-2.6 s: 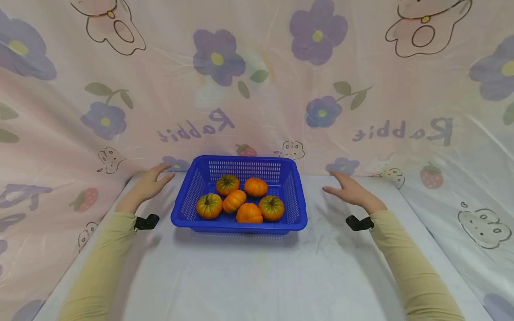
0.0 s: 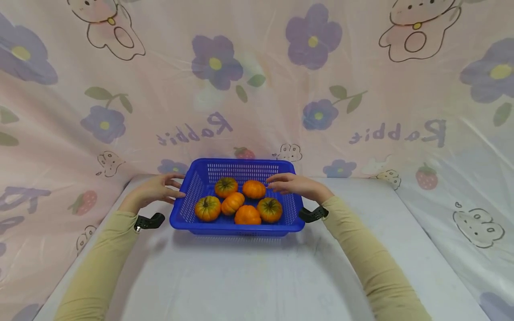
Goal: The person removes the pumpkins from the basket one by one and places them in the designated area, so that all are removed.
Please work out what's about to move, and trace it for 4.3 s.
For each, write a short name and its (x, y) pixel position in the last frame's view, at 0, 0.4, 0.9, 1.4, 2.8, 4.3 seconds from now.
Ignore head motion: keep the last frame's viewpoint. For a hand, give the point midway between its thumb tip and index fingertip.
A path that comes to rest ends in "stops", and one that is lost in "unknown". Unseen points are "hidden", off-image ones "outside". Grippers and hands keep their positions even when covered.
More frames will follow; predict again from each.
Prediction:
right hand: (271, 185) (265, 188) (263, 191) (262, 197) (267, 206) (266, 205)

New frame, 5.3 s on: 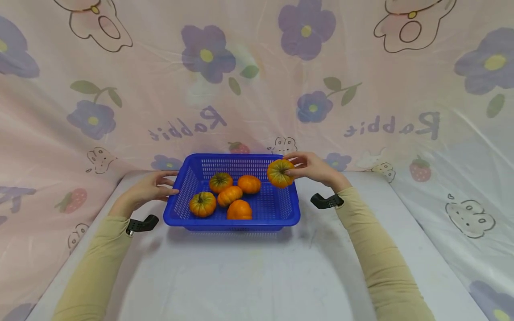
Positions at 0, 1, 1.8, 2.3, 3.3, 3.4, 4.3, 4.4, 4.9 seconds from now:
small orange pumpkin: (280, 173) (309, 183) (307, 195) stops
right hand: (286, 167) (318, 178) (316, 188) (314, 187) (319, 185) (320, 184) (322, 160) (319, 158) (301, 156)

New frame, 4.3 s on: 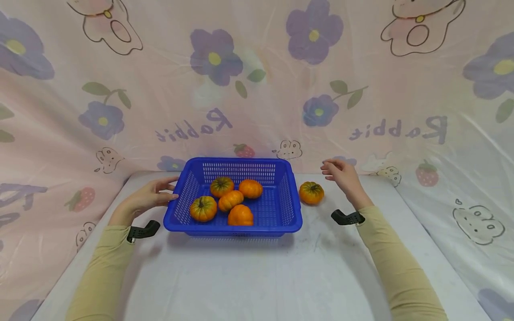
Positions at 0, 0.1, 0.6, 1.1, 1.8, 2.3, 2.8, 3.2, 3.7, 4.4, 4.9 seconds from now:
right hand: (327, 162) (324, 160) (306, 158) (285, 163) (269, 169) (257, 177) (253, 183) (253, 185) (251, 188) stops

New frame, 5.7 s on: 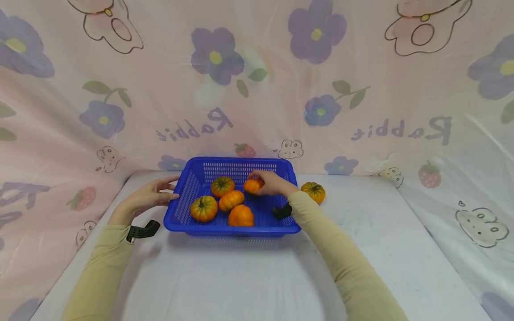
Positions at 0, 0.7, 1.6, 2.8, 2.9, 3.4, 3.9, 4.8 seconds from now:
small orange pumpkin: (255, 185) (258, 183) (257, 179) (310, 171) (316, 172) (343, 183) (345, 190) (338, 195)
right hand: (254, 187) (256, 184) (260, 175) (320, 165) (329, 166) (357, 178) (359, 188) (352, 191)

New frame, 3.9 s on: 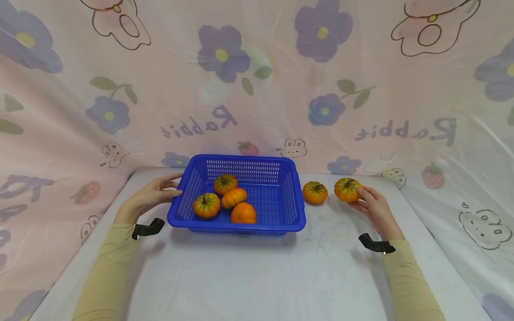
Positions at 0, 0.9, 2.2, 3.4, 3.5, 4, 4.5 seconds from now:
right hand: (362, 188) (355, 191) (355, 192) (356, 169) (350, 166) (316, 158) (278, 166)

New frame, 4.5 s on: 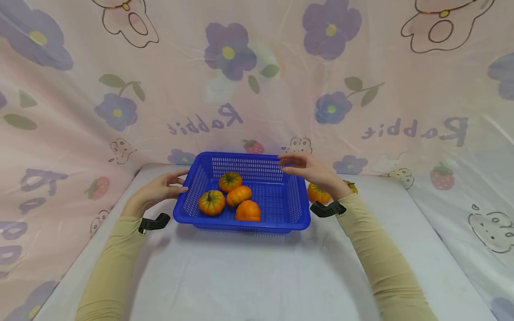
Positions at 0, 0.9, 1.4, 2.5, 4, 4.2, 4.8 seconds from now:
small orange pumpkin: (239, 195) (239, 195) (239, 195) (238, 195) (243, 184) (246, 181) (264, 171)
right hand: (283, 165) (248, 181) (241, 192) (238, 195) (243, 181) (247, 177) (267, 165)

